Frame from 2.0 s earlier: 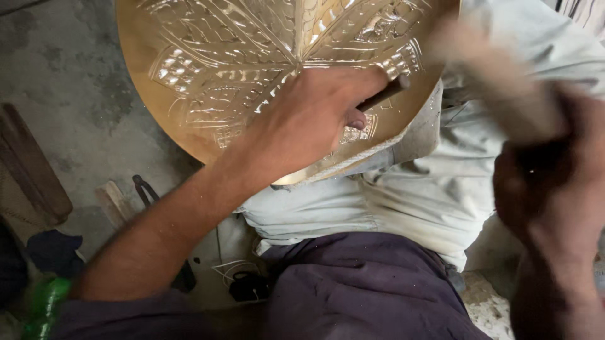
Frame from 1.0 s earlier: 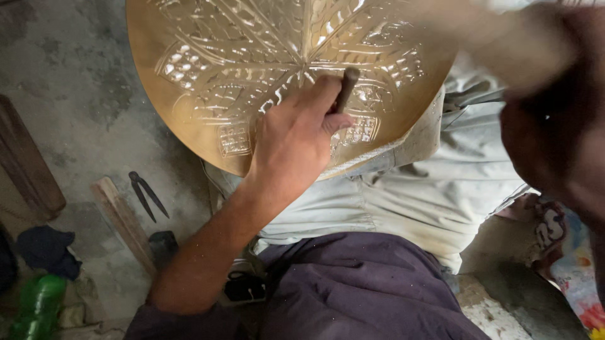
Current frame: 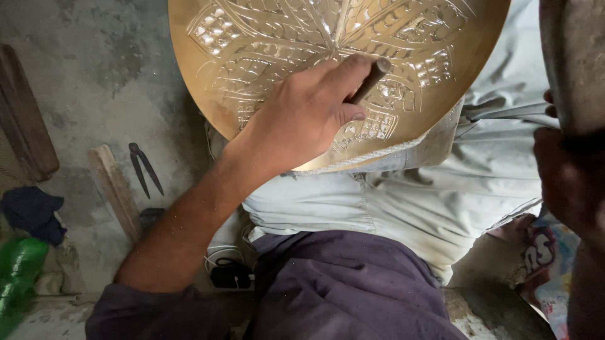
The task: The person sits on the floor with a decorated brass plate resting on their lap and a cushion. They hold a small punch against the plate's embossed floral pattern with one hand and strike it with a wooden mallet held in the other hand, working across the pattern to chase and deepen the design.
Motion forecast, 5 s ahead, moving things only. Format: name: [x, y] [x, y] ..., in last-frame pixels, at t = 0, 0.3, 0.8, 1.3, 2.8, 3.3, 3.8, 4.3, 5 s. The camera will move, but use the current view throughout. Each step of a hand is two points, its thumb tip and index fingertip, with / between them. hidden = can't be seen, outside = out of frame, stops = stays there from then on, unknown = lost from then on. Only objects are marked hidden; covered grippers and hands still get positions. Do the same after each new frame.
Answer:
embossed brass plate: [336, 42] [336, 42] [336, 42] [336, 42] [336, 42] [336, 42] [327, 46] [322, 32] [322, 32]
small metal punch: [370, 82] [374, 94] hidden hidden [313, 99] [213, 102] [179, 103] [206, 176] [369, 80]
wooden mallet: [577, 80] [577, 67] [372, 98] [286, 137] [472, 11] [574, 58] [573, 181] [571, 175] [561, 158]
left hand: [366, 113]/[372, 67] [362, 113]/[379, 78] [325, 123]/[311, 114] [332, 146]/[322, 138] [340, 113]/[312, 107] [268, 104]/[245, 91] [211, 107]/[191, 102] [234, 175]/[223, 167] [381, 105]/[380, 62]
right hand: [532, 138]/[544, 107] [522, 122]/[533, 84] [497, 110]/[453, 35] [423, 121]/[380, 48] [450, 83]/[445, 30] [529, 135]/[550, 102] [526, 186]/[534, 178] [528, 177]/[541, 170] [515, 170]/[541, 162]

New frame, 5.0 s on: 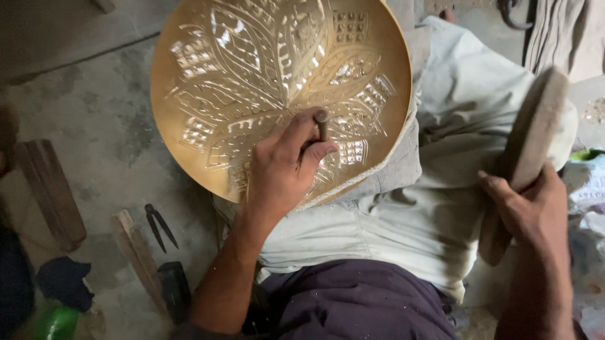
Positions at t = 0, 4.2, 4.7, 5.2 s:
left hand: [337, 144]/[326, 112] [303, 153]/[289, 155] [310, 148]/[299, 148] [315, 143]/[299, 143]

